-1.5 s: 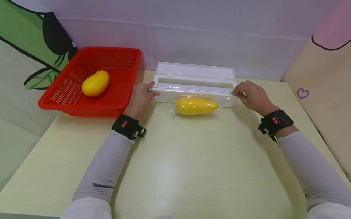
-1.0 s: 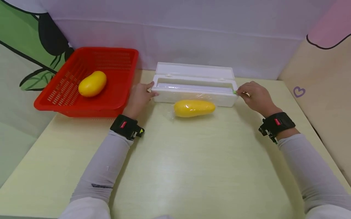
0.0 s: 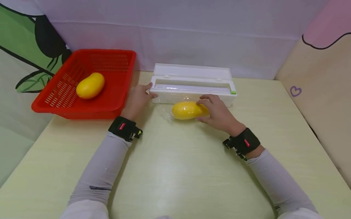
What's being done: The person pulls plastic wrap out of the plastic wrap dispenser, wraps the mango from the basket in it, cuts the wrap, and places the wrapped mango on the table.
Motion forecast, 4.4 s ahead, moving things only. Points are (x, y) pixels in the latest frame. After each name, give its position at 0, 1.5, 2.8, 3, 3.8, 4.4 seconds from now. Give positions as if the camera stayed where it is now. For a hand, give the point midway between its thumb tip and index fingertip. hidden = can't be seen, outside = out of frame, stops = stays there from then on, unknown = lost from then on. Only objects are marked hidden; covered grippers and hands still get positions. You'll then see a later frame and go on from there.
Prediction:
yellow mango in plastic wrap: (190, 110) (193, 98) (192, 105) (191, 103) (185, 103) (190, 100)
left hand: (150, 88) (173, 98) (181, 94) (180, 92) (169, 75) (181, 94)
right hand: (192, 112) (195, 104) (191, 105) (190, 104) (189, 106) (193, 105)

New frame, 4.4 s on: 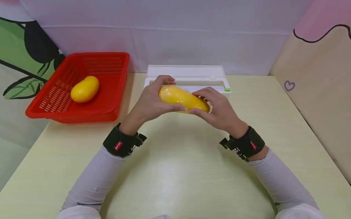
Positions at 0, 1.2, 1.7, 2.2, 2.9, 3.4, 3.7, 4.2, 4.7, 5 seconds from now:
yellow mango in plastic wrap: (184, 99) (186, 97) (190, 101) stops
left hand: (174, 94) (176, 98) (181, 103) (180, 101) (179, 93) (175, 93) (176, 93) (178, 95) (179, 96) (182, 97)
right hand: (186, 104) (205, 85) (208, 87) (214, 82) (211, 86) (205, 89) (199, 92) (192, 96) (194, 94) (195, 93)

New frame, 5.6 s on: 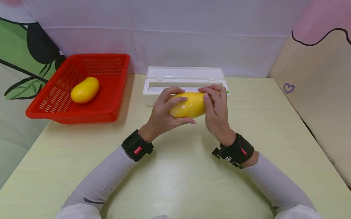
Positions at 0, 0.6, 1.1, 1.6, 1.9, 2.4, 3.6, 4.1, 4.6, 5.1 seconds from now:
yellow mango in plastic wrap: (190, 105) (191, 105) (188, 111) (191, 108) (202, 102) (246, 84) (264, 102) (266, 103) (270, 104) (270, 104)
left hand: (185, 111) (185, 104) (186, 106) (185, 105) (182, 101) (173, 95) (151, 86) (152, 89) stops
right hand: (197, 94) (190, 97) (183, 112) (187, 110) (199, 104) (240, 84) (259, 99) (262, 97) (231, 87) (217, 89)

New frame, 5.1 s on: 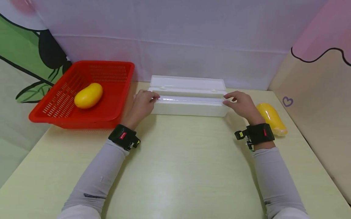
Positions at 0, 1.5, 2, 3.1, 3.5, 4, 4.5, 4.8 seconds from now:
clear plastic wrap sheet: (191, 100) (188, 99) (189, 98) (189, 95) (190, 94) (190, 93) stops
left hand: (154, 98) (152, 97) (154, 96) (151, 91) (151, 90) (150, 88) stops
right hand: (218, 100) (215, 99) (215, 96) (217, 91) (218, 90) (220, 88) (221, 87) (221, 86)

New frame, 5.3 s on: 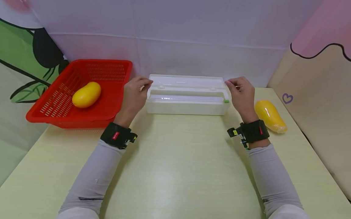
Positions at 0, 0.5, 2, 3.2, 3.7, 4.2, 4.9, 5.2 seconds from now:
clear plastic wrap sheet: (189, 88) (188, 87) (189, 85) (189, 84) (189, 83) stops
left hand: (147, 83) (146, 81) (143, 76) (142, 73) (142, 73) (141, 71) (139, 70) (139, 69)
right hand: (222, 82) (223, 80) (226, 77) (228, 75) (230, 75) (231, 74) (234, 72) (235, 71)

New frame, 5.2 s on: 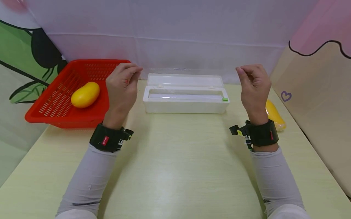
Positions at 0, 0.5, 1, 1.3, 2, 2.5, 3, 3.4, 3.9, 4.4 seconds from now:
left hand: (137, 68) (136, 68) (135, 67) (135, 66) (133, 65) (132, 64) (131, 64) (130, 64) (129, 64) (127, 63)
right hand: (233, 70) (234, 69) (236, 69) (237, 69) (239, 68) (242, 67) (243, 66) (244, 66) (247, 65) (249, 65)

